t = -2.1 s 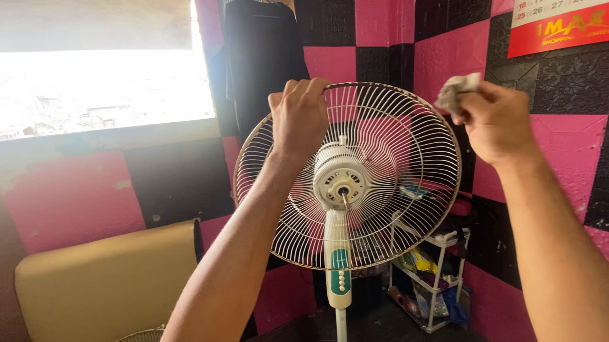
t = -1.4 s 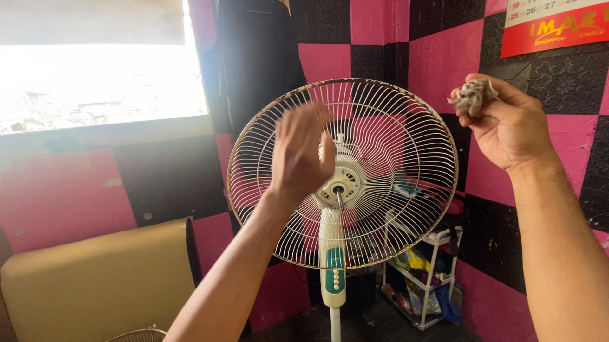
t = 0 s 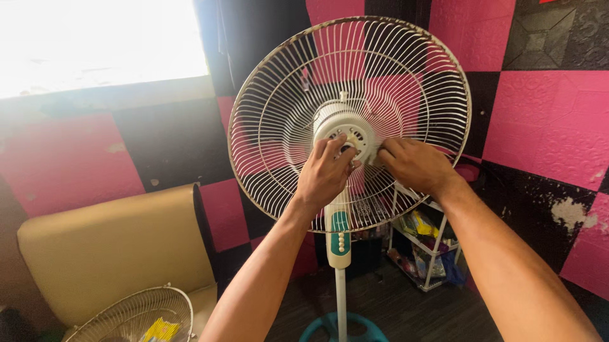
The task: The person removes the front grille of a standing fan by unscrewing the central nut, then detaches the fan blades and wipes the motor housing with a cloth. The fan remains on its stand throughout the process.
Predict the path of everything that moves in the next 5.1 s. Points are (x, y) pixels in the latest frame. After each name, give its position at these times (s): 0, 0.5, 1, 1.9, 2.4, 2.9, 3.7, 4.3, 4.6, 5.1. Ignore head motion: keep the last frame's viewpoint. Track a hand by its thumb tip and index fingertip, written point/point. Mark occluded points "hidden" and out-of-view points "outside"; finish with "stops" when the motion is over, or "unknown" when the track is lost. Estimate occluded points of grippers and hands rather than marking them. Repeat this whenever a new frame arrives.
small gray cloth: (373, 155) (400, 165) hidden hidden hidden hidden (401, 135) (366, 142) stops
left hand: (359, 165)/(355, 150) (365, 166)/(356, 150) (357, 164)/(366, 148) (374, 161)/(354, 162) (357, 156)/(349, 158) (343, 172)/(335, 155) (361, 258)/(354, 231) stops
right hand: (389, 165)/(387, 156) (410, 172)/(403, 165) (404, 169)/(401, 160) (406, 169)/(403, 161) (405, 167)/(404, 160) (406, 168)/(408, 160) (394, 133)/(404, 129) (369, 149)/(370, 132) (368, 155)/(367, 135) (369, 149)/(370, 131)

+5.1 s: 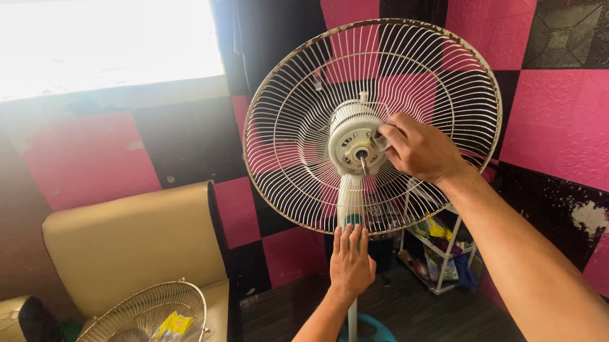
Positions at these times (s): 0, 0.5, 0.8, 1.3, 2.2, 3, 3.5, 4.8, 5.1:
small gray cloth: (381, 142) (347, 147) (362, 149) (395, 150) (371, 154) (355, 153) hidden hidden hidden
left hand: (369, 255)/(363, 227) (371, 256)/(363, 227) (370, 256)/(363, 228) (370, 257)/(363, 228) (351, 163)/(343, 149) (353, 164)/(342, 157) (365, 167)/(339, 149) (366, 175)/(342, 147) (365, 174)/(341, 147)
right hand: (382, 148)/(384, 129) (360, 148)/(351, 138) (367, 143)/(367, 133) (402, 150)/(397, 138) (367, 148)/(373, 129) (358, 162)/(363, 136) (363, 160)/(368, 135) (364, 166)/(364, 141) (364, 165)/(363, 140)

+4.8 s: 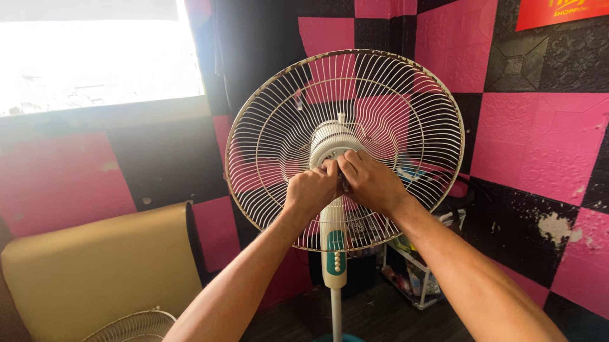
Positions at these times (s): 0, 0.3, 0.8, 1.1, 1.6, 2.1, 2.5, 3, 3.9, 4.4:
small gray cloth: hidden hidden hidden hidden hidden (351, 178) (350, 185) (334, 209) hidden hidden
left hand: (346, 191)/(322, 164) (345, 190)/(321, 164) (346, 191)/(323, 164) (350, 191)/(323, 165) (351, 191)/(323, 166) (346, 186)/(321, 170) (332, 186)/(318, 182) (334, 210)/(341, 207) (349, 255)/(352, 242) (355, 250)/(359, 243)
right hand: (343, 183)/(342, 159) (343, 182)/(341, 158) (343, 181)/(341, 159) (341, 182)/(342, 159) (342, 185)/(343, 159) (349, 180)/(352, 159) (344, 187)/(354, 168) (340, 229)/(351, 216) (338, 188)/(341, 156) (345, 191)/(334, 164)

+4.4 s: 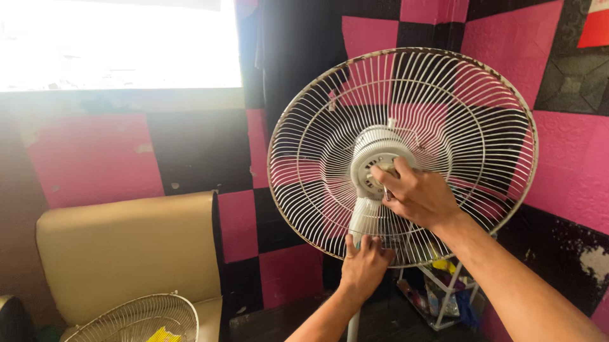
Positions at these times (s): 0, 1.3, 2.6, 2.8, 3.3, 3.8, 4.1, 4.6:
cream plastic fan nut: (383, 174) (382, 164) (390, 160) (394, 159) (390, 163) (386, 162) stops
white standing fan with rear wire grille: (385, 161) (394, 156) (396, 152) (400, 151) (395, 155) (387, 152) stops
left hand: (380, 261)/(385, 254) (399, 259)/(392, 263) (392, 268)/(392, 261) (392, 268)/(393, 262) (392, 264)/(392, 259) (388, 267)/(388, 254) (388, 268)/(390, 255) (386, 273)/(389, 257)
right hand: (381, 199)/(375, 170) (385, 179)/(369, 162) (392, 174)/(374, 155) (401, 176)/(373, 162) (407, 178)/(396, 145) (367, 166)/(394, 150) (367, 167)/(389, 152) (380, 177)/(375, 158)

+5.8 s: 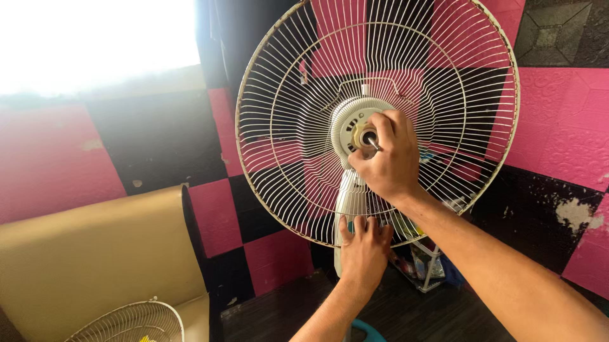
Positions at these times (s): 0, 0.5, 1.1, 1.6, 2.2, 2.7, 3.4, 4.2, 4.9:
left hand: (385, 250)/(383, 232) (376, 244)/(381, 234) (370, 253)/(374, 241) (376, 245)/(378, 233) (372, 250)/(379, 235) (374, 246)/(377, 232) (374, 252)/(380, 237) (362, 260)/(364, 240) (353, 170)/(342, 144)
right hand: (360, 146)/(372, 123) (366, 156)/(360, 133) (376, 145)/(359, 129) (346, 149)/(378, 129) (367, 153)/(354, 143) (346, 166)/(381, 136) (347, 148)/(371, 127) (378, 151)/(373, 128) (375, 157)/(377, 122)

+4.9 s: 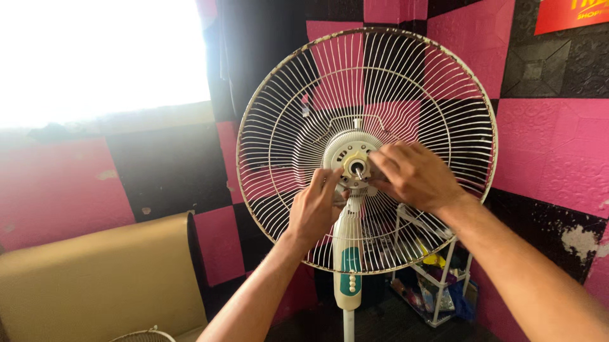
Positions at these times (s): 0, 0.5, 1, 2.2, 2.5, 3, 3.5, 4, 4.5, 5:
left hand: (350, 195)/(339, 171) (331, 201)/(336, 176) (324, 198)/(340, 162) (335, 197)/(343, 158) (336, 186)/(343, 157) (335, 200)/(339, 175) (330, 199)/(341, 158) (331, 202)/(338, 168) (337, 203)/(341, 179) (333, 201)/(341, 163)
right hand: (370, 183)/(370, 151) (366, 171)/(356, 152) (366, 189)/(376, 156) (368, 176)/(379, 158) (352, 190)/(378, 159) (364, 184)/(372, 147) (357, 193)/(376, 155) (366, 180)/(372, 154) (373, 168)/(377, 150) (358, 184)/(375, 155)

